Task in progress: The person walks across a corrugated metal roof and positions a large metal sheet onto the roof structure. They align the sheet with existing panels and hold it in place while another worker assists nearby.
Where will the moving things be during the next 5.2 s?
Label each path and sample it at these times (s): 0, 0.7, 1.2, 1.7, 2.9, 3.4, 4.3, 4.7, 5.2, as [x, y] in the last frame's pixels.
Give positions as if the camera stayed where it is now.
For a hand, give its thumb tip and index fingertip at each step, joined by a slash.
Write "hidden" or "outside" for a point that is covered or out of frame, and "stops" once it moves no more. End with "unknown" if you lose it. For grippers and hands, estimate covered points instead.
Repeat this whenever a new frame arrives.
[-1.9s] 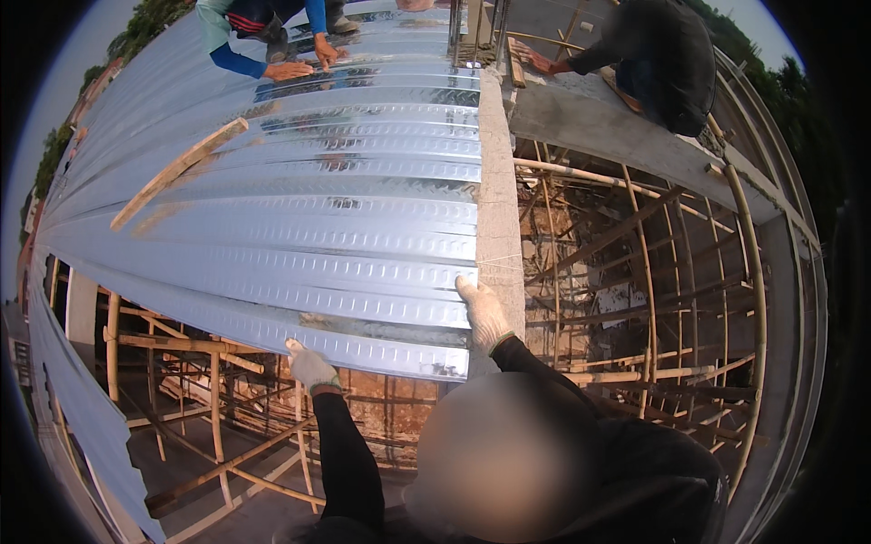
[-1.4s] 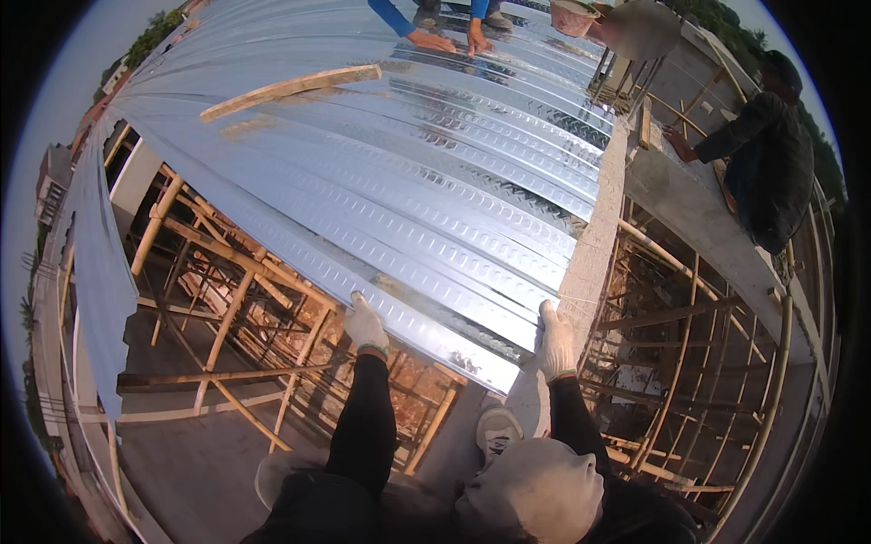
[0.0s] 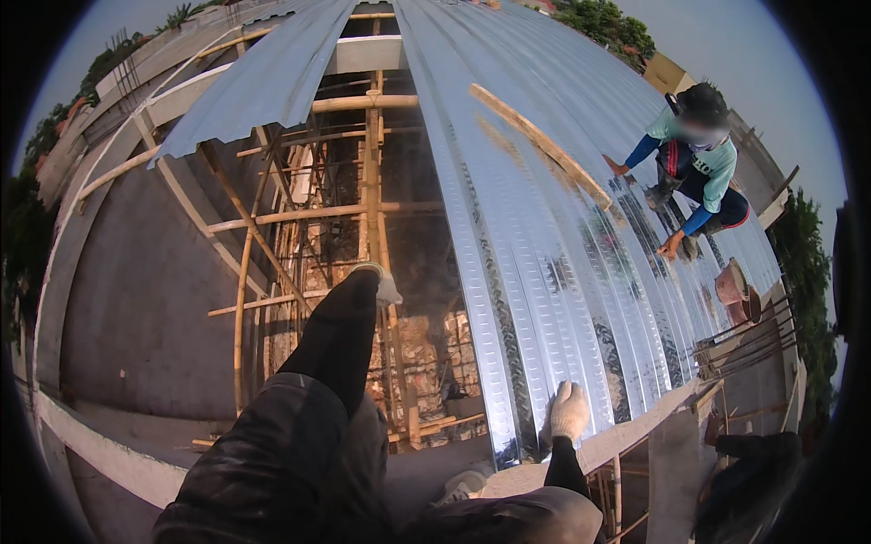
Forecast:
corrugated metal sheet: [517, 279] [512, 279] [513, 316] [498, 254] [526, 281] [534, 242] [498, 209] [530, 265] [527, 292]
left hand: [392, 296]/[374, 297] [537, 200]/[520, 204] [642, 286]/[628, 262] [491, 490]/[515, 459] [526, 461]/[556, 434] [540, 445]/[572, 418] [552, 423]/[591, 395] [540, 433]/[582, 398] [554, 422]/[598, 386]

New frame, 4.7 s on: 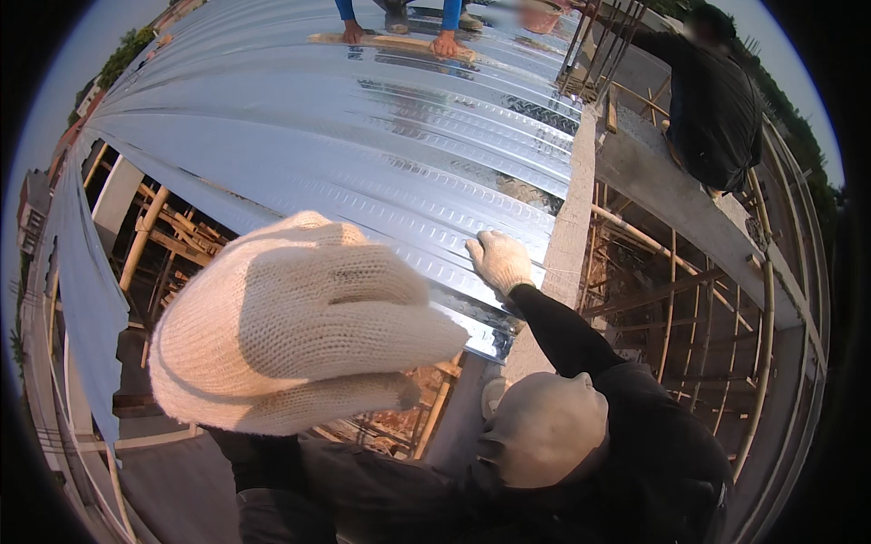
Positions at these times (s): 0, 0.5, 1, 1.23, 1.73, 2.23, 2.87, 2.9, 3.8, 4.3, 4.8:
corrugated metal sheet: [347, 193] [368, 214] [368, 214] [369, 213] [357, 205] [259, 191] [261, 194] [268, 200] [374, 196] [367, 208] [321, 204]
left hand: [405, 410]/[406, 341] [403, 392]/[407, 316] [416, 370]/[389, 278] [404, 357]/[381, 277] [382, 353]/[365, 283] [278, 289]/[268, 267] [301, 276]/[296, 248] [314, 271]/[310, 241] [383, 314]/[411, 268] [342, 311]/[353, 243] [408, 410]/[399, 385]

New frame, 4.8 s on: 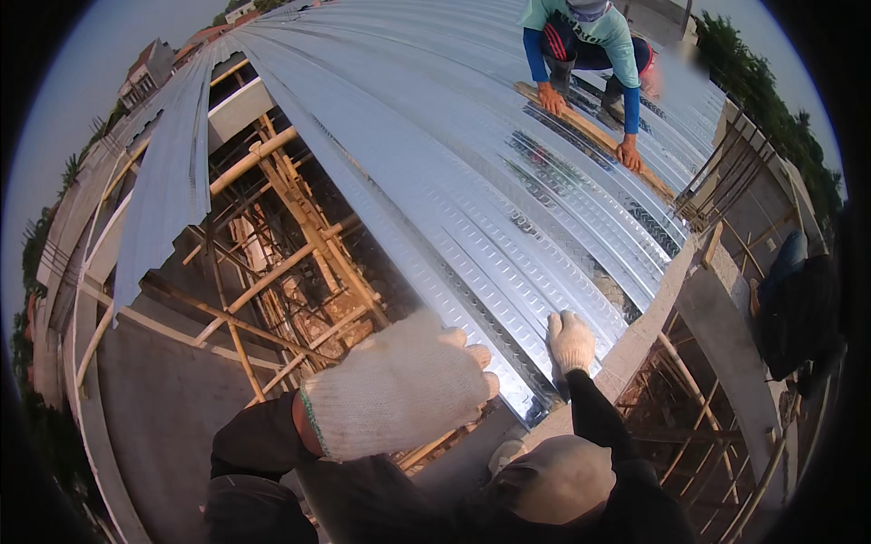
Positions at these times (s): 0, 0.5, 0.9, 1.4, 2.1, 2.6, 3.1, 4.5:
left hand: [473, 423]/[475, 401] [463, 430]/[455, 414] [464, 429]/[456, 415] [468, 424]/[460, 410] [467, 412]/[461, 399] [466, 405]/[463, 395] [464, 399]/[460, 391] [464, 397]/[461, 386]

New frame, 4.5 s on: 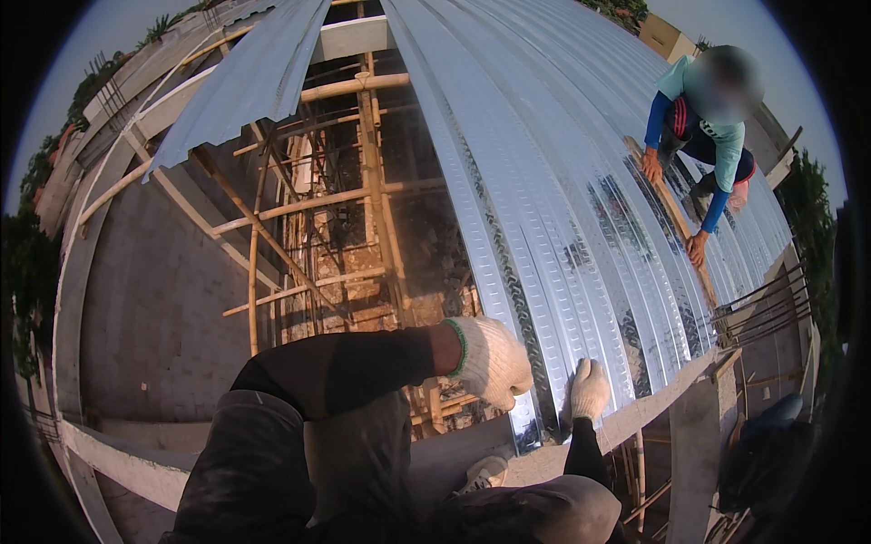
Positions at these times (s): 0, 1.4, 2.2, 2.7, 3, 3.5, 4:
corrugated metal sheet: [533, 238] [541, 249] [621, 204] [680, 83] stops
left hand: [504, 401]/[500, 388] [504, 407]/[499, 394] [494, 454]/[484, 438] [443, 517]/[435, 501] outside/[380, 543] [387, 500]/[380, 480] [254, 476]/[264, 483]
right hand: [588, 360]/[590, 369] [589, 363]/[591, 371] [570, 369]/[582, 373] outside outside unknown

